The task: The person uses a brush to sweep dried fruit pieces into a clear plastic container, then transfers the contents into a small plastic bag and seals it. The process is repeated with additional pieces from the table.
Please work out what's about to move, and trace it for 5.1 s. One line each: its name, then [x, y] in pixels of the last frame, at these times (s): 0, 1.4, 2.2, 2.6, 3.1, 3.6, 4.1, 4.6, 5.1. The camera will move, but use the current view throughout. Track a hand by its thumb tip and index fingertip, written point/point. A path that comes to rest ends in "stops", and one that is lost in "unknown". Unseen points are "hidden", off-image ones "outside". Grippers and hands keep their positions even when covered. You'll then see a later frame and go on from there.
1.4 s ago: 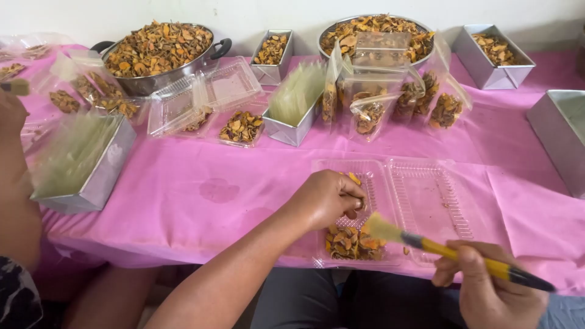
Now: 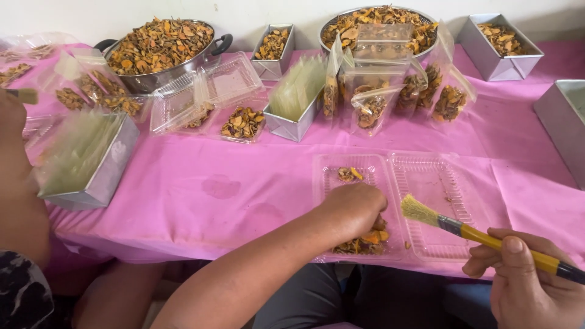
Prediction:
yellow-handled paintbrush: [484, 239] [456, 233] [500, 230] [494, 233] [492, 233] [458, 246] [484, 236] [482, 240] [488, 242]
left hand: [367, 231]/[366, 228] [358, 207]/[371, 156] [342, 184]/[354, 190] [374, 243]/[377, 251] [346, 240]/[354, 246] [380, 207]/[382, 203] [375, 209]/[381, 209] [338, 168]/[341, 175] [329, 219]/[344, 221]
right hand: [513, 238]/[495, 231] [476, 223]/[461, 222] [549, 222]/[524, 231] [539, 228]/[515, 234] [539, 227]/[514, 232] [471, 243]/[459, 238] [513, 235]/[495, 231] [521, 233]/[501, 238] [526, 234]/[507, 239]

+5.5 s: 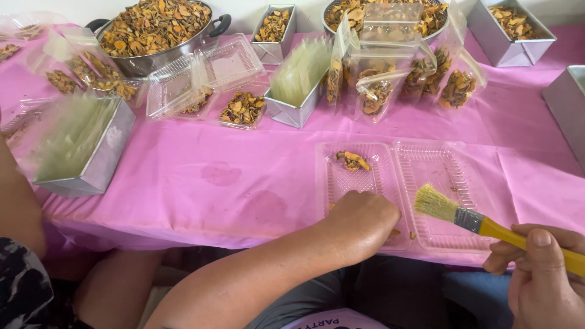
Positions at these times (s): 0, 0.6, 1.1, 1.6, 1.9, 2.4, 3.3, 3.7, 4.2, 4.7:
yellow-handled paintbrush: [498, 231] [501, 225] [474, 229] [496, 229] [504, 230] [493, 234] [469, 231] [485, 233] [449, 228] [493, 235]
dried orange slice: hidden hidden hidden hidden hidden hidden [382, 202] [381, 190] [382, 166] [368, 168]
left hand: [353, 227]/[368, 235] [377, 199]/[381, 198] [383, 195]/[388, 194] [336, 149]/[347, 153] [337, 180]/[352, 187] [344, 219]/[359, 223] [376, 200]/[384, 191] [375, 191]/[381, 176] [377, 176]/[379, 165] [338, 153]/[343, 161]
right hand: [539, 224]/[519, 230] [542, 232]/[518, 226] [513, 220]/[486, 230] [544, 226]/[515, 229] [557, 234]/[526, 229] [536, 228]/[514, 230] [479, 228]/[471, 222] [510, 229]/[494, 224] [465, 222]/[453, 221] [516, 228]/[495, 231]

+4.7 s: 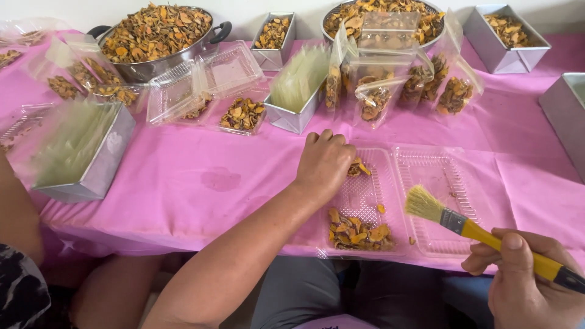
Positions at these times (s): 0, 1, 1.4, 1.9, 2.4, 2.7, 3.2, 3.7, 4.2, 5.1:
yellow-handled paintbrush: [489, 239] [496, 241] [500, 239] [485, 221] [477, 238] [501, 241] [502, 245] [494, 240] [498, 238] [511, 240]
dried orange slice: [366, 173] [343, 176] hidden hidden hidden hidden hidden hidden hidden hidden
dried orange slice: hidden hidden [392, 205] [385, 194] [367, 170] [360, 166] [350, 160] hidden hidden hidden
left hand: [337, 158]/[341, 166] [382, 225]/[371, 227] [385, 206]/[384, 214] [379, 197]/[382, 197] [363, 174]/[366, 175] [349, 167]/[346, 174] [357, 214]/[371, 220] [387, 195]/[389, 196] [365, 156]/[358, 159] [366, 240]/[380, 229]
right hand: [512, 231]/[491, 234] [526, 236]/[512, 240] [521, 236]/[509, 233] [523, 213]/[494, 225] [501, 228]/[479, 234] [544, 238]/[516, 236] [547, 242]/[521, 239] [516, 241]/[502, 233] [538, 236]/[519, 237] [560, 249]/[534, 240]

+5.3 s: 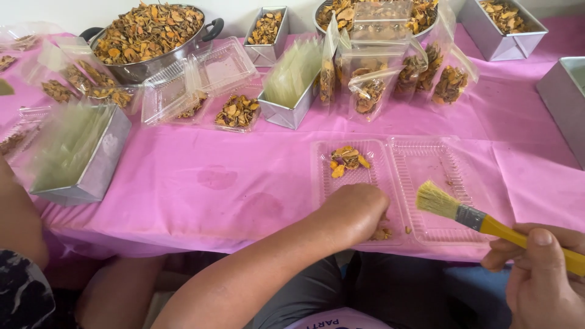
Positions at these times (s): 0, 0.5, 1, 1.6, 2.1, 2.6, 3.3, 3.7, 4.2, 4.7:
yellow-handled paintbrush: [500, 229] [449, 232] [468, 218] [476, 224] [471, 228] [453, 229] [481, 228] [480, 227] [476, 230] [437, 242]
left hand: [356, 220]/[362, 218] [362, 177]/[367, 180] [351, 151]/[346, 159] [330, 224]/[338, 225] [345, 208]/[356, 208] [366, 189]/[369, 188] [326, 154]/[330, 154] [341, 212]/[340, 208] [328, 231]/[340, 228] [348, 206]/[378, 189]
right hand: [540, 226]/[520, 229] [460, 229]/[452, 223] [478, 209]/[473, 210] [486, 216]/[476, 219] [485, 227]/[472, 223] [468, 223]/[458, 226] [503, 224]/[487, 224] [502, 222]/[487, 222] [497, 226]/[485, 222] [449, 238]/[443, 236]

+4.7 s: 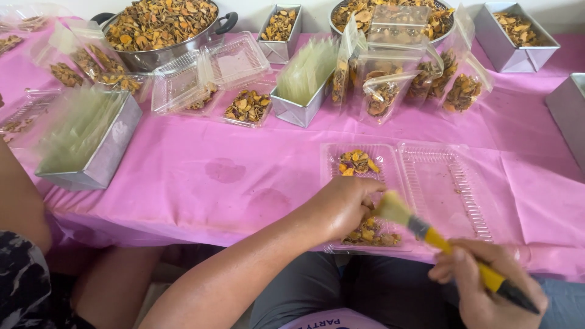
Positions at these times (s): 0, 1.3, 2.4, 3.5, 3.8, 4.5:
yellow-handled paintbrush: [450, 249] [510, 239] [491, 248] [487, 240] [495, 240] [490, 239]
left hand: [359, 208]/[390, 193] [350, 180]/[359, 191] [329, 205]/[347, 212] [329, 153]/[339, 153] [337, 172]/[340, 174] [346, 209]/[370, 216]
right hand: [462, 246]/[456, 244] [549, 249]/[521, 239] [522, 255]/[504, 243] [510, 238]/[492, 234] [522, 241]/[503, 234] [518, 243]/[501, 233]

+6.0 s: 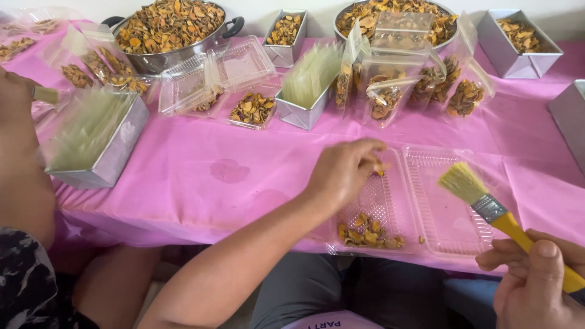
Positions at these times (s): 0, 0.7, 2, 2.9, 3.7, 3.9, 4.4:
yellow-handled paintbrush: [512, 228] [513, 238] [479, 261] [447, 249] [468, 243] [490, 247] [492, 246]
left hand: [374, 165]/[385, 150] [351, 194]/[364, 197] [380, 209]/[386, 191] [374, 191]/[378, 153] [365, 162]/[373, 159] [335, 156]/[345, 163] [369, 220]/[364, 216]
right hand: [548, 238]/[530, 236] [556, 249]/[534, 246] [492, 251]/[478, 251] [456, 242]/[445, 244] [478, 238]/[466, 233] [499, 237]/[486, 238] [507, 242]/[494, 237]

